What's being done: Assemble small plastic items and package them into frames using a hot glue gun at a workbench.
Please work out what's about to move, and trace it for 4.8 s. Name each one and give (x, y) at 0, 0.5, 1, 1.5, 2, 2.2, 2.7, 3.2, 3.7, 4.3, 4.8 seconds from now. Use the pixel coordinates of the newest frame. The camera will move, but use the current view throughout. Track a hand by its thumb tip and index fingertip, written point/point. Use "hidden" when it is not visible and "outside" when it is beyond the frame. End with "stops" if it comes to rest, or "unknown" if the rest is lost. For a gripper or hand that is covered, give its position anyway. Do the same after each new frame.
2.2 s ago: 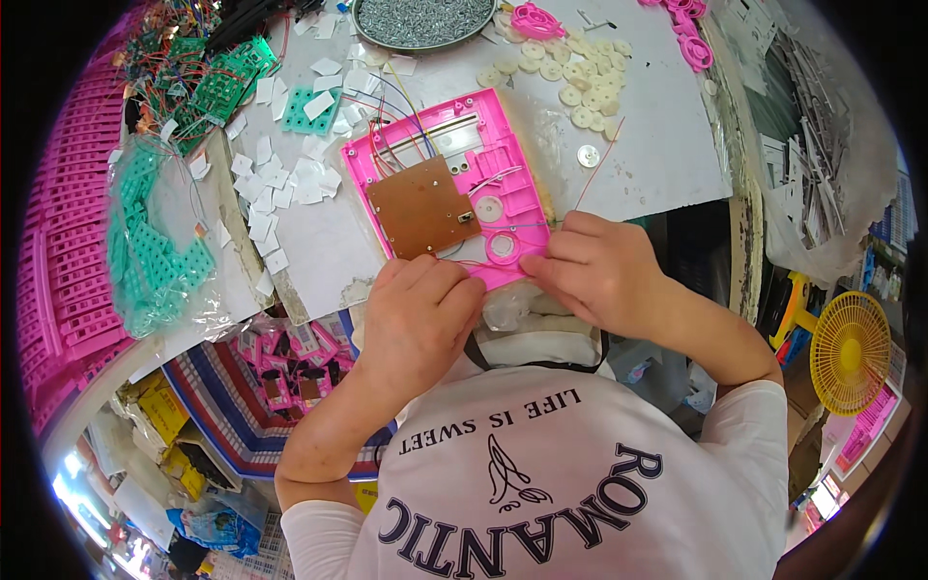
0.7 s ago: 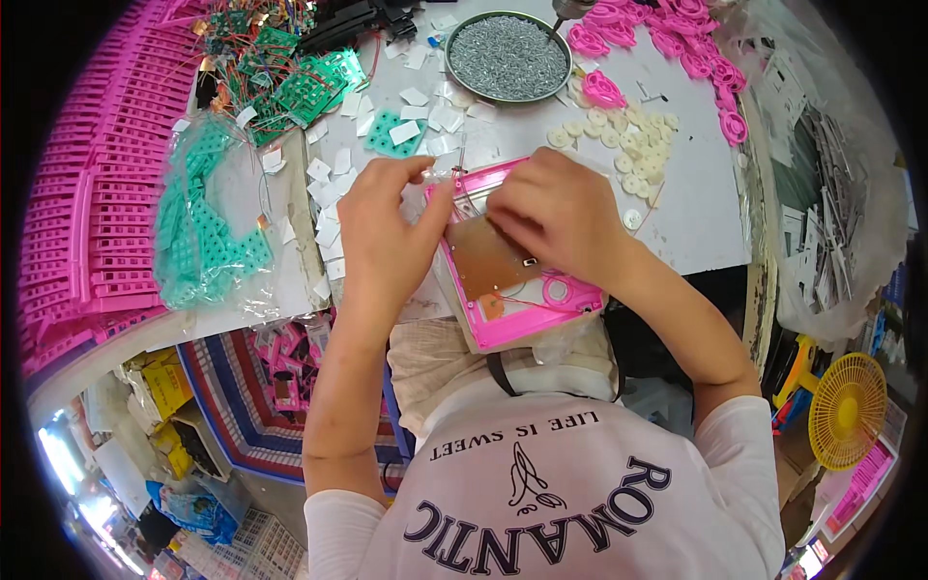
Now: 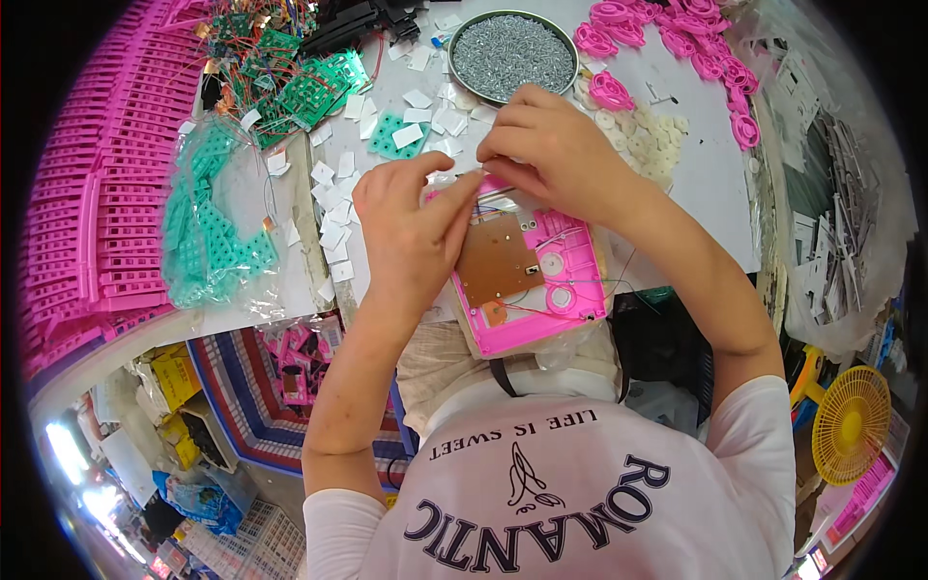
left hand: (467, 197)/(479, 174) (488, 208)/(497, 196) (517, 231)/(522, 222) (516, 219)/(507, 215) (514, 217)/(509, 207) (516, 217)/(510, 208) (507, 204)/(498, 199) (506, 208)/(502, 203) (466, 148)/(438, 158) (444, 202)/(431, 196) (485, 233)/(478, 222)
right hand: (499, 170)/(490, 155) (547, 263)/(546, 253) (552, 268)/(559, 254) (561, 259)/(559, 244) (541, 228)/(545, 217) (549, 242)/(548, 227) (552, 257)/(537, 225) (555, 264)/(535, 220) (560, 276)/(532, 227) (509, 274)/(485, 226) (514, 226)/(510, 204)

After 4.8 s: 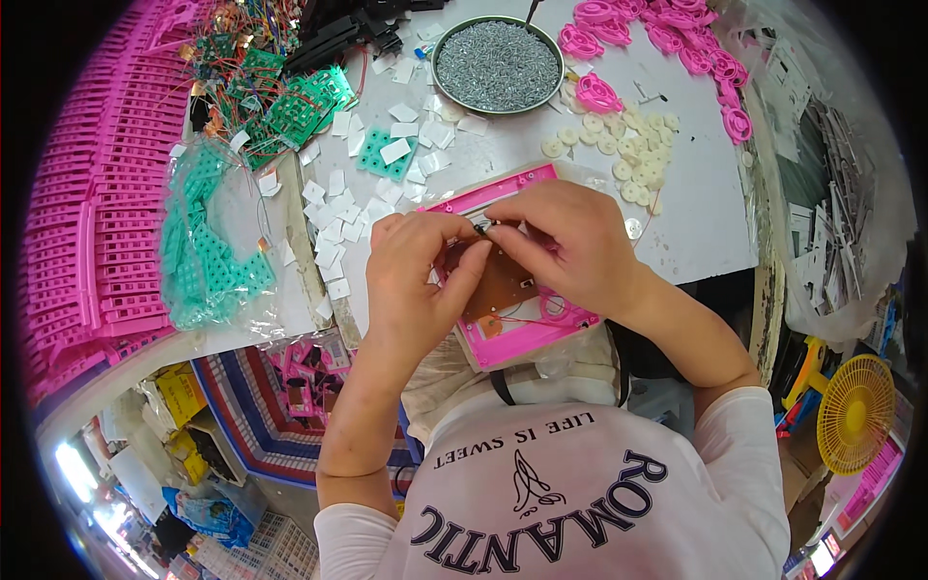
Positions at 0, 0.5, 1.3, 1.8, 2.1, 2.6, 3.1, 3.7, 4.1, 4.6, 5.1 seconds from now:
black plastic roller mechanism: hidden hidden hidden (532, 264) (495, 251) (494, 249) (492, 251) (486, 251) (488, 264) stops
left hand: (477, 247)/(469, 236) (477, 259)/(481, 247) (467, 260)/(467, 258) (446, 249)/(446, 240) (459, 256)/(462, 244) (469, 257)/(465, 248) (458, 256)/(454, 248) (463, 278)/(461, 269) (470, 264)/(461, 263) (470, 267)/(462, 267) (469, 256)/(459, 258)
right hand: (505, 239)/(499, 216) (542, 292)/(504, 245) outside (536, 225)/(534, 232) (544, 255)/(509, 203) (533, 259)/(503, 223) (531, 264)/(497, 231) (531, 284)/(498, 257) (536, 289)/(509, 256) (533, 300)/(517, 262) (537, 288)/(507, 254)

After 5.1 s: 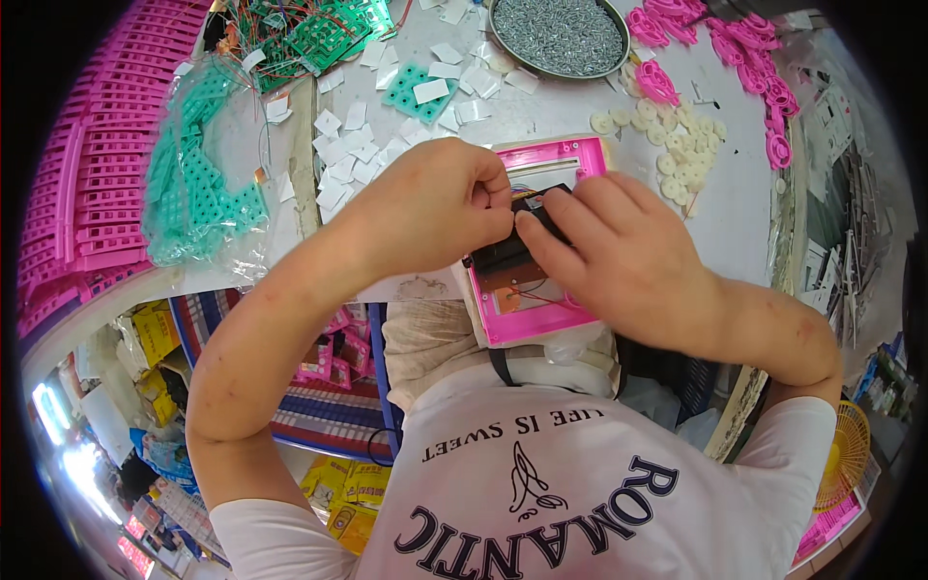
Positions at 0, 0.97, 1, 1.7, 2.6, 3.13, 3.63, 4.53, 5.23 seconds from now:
black plastic roller mechanism: (522, 232) (532, 226) (532, 225) (537, 225) (546, 224) (546, 224) (542, 226) (522, 241) (533, 192)
gray electric screwdriver: (774, 16) (774, 16) (774, 16) (774, 16) (776, 24) (808, 335) (808, 321) (742, 304) outside
left hand: (497, 219)/(486, 220) (502, 205)/(486, 202) (503, 205)/(487, 202) (550, 48)/(536, 37) (579, 63)/(553, 63) (541, 278)/(546, 261) (531, 281)/(519, 241) (521, 274)/(510, 227) (521, 263)/(471, 172)
right hand: (567, 267)/(544, 225) (573, 248)/(544, 198) (573, 247)/(543, 196) (581, 262)/(563, 195) unknown

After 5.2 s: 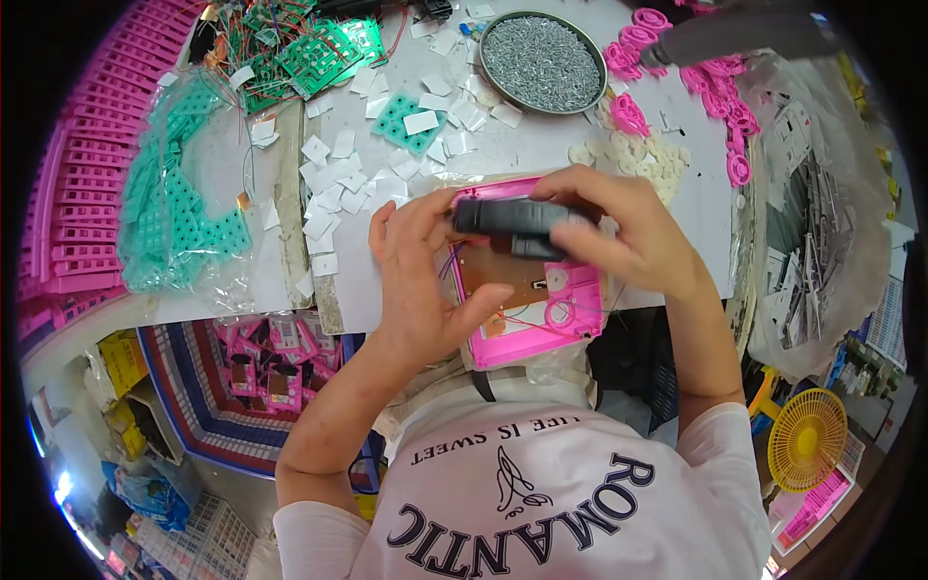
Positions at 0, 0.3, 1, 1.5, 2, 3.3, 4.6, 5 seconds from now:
pink casing with brown circuit board: (522, 273) (523, 270) (540, 264) (540, 264) (540, 264) (534, 266) hidden hidden
black plastic roller mechanism: (522, 223) (519, 203) (531, 198) (531, 198) (531, 198) (516, 209) hidden hidden
gray electric screwdriver: (740, 35) (740, 35) (740, 35) (735, 52) (800, 204) (703, 37) (749, 30) (749, 30)
left hand: (510, 290)/(464, 204) (501, 281)/(489, 210) (497, 212)/(495, 178) (549, 70)/(527, 69) (550, 219)/(548, 212) (510, 232)/(517, 185) (381, 412)/(377, 368) (404, 405)/(405, 360)
right hand: (555, 225)/(549, 198) (544, 166)/(564, 154) (779, 179)/(805, 156) outside (772, 249)/(762, 122) (679, 19)/outside (669, 19)/(677, 1) (664, 10)/outside

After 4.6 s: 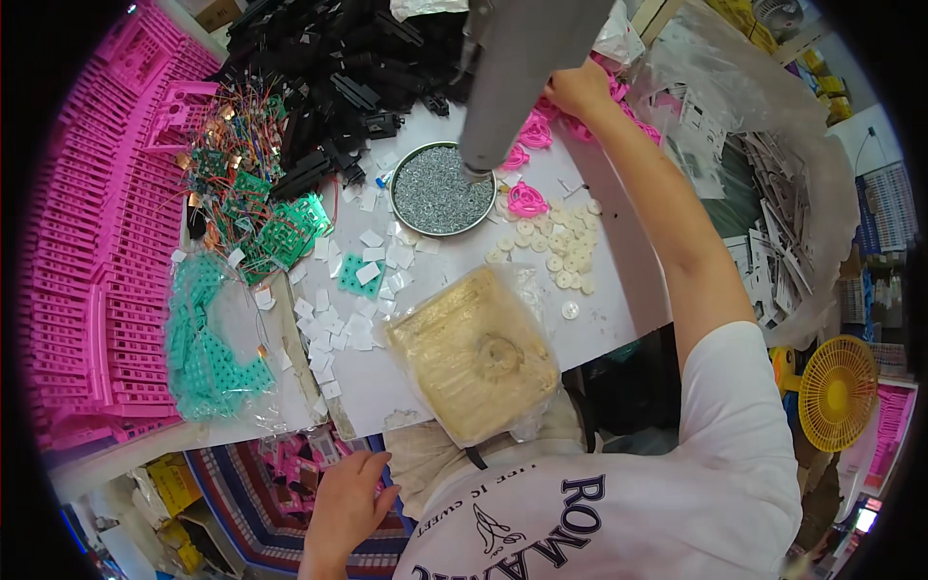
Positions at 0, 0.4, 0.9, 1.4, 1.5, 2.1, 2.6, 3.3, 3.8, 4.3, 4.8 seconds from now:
small pink plastic knob: hidden hidden (515, 313) (486, 380) (500, 399) (495, 350) (486, 356) hidden hidden hidden hidden
pink casing with empty keypad grid: hidden hidden hidden hidden hidden hidden (111, 347) (496, 359) (459, 356) (495, 357) (466, 347)
silver printed faceplate: hidden hidden hidden hidden hidden hidden hidden hidden hidden (783, 168) (446, 359)
left hand: (396, 493)/(386, 460) (413, 485)/(406, 451) (463, 417)/(447, 377) (492, 398)/(493, 369) (491, 407)/(491, 375) (484, 429)/(490, 382) (103, 343)/(90, 351) (444, 398)/(415, 355) (425, 386)/(377, 322) (454, 385)/(425, 321) (413, 380)/(398, 325)
right hand: (543, 80)/(543, 58) (537, 73)/(529, 56) (521, 291)/(506, 271) (504, 391)/(482, 377) (513, 388)/(498, 376) (505, 339)/(493, 325) (499, 338)/(490, 330) (521, 369)/(482, 334) (754, 249)/(756, 247) (794, 188)/(795, 184) (512, 373)/(498, 322)

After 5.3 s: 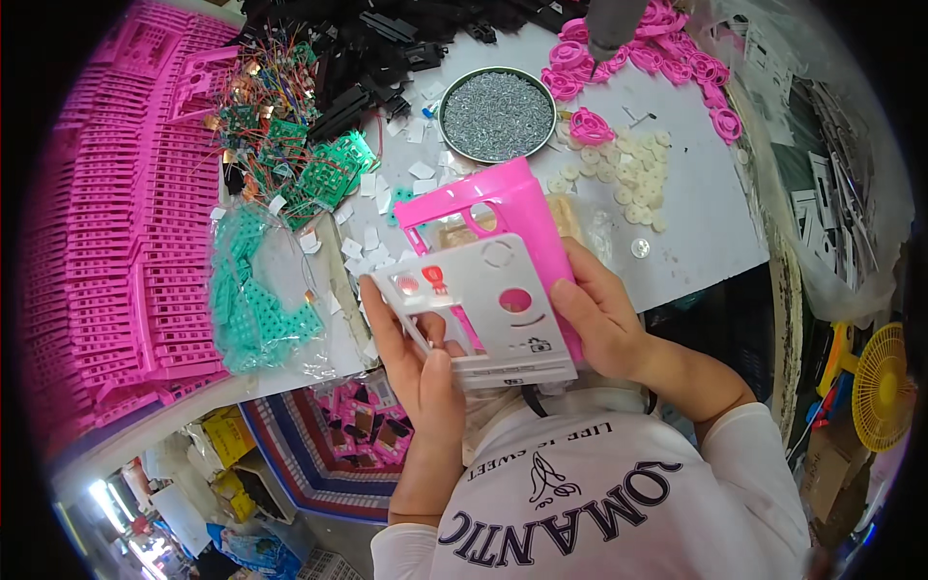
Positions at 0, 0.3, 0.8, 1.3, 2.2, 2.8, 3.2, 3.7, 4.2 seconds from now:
pink casing with empty keypad grid: (490, 258) (487, 280) (486, 283) (485, 276) (477, 303) (431, 271) (452, 264) (470, 289) (485, 242)
silver printed faceplate: (476, 315) (470, 320) (469, 317) (466, 307) (471, 332) (429, 297) (449, 286) (469, 313) (480, 259)
left hand: (451, 337)/(359, 281) (474, 335)/(380, 278) (472, 329)/(379, 281) (471, 324)/(377, 283) (430, 331)/(383, 291) (334, 306)/(365, 272) (369, 318)/(406, 294) (347, 288)/(397, 282) (411, 298)/(433, 264)
right hand: (546, 285)/(512, 250) (533, 313)/(502, 279) (529, 320)/(500, 283) (527, 296)/(489, 261) (499, 306)/(490, 260) (523, 341)/(501, 298) (540, 329)/(523, 295) (562, 346)/(541, 307) (566, 318)/(553, 276)

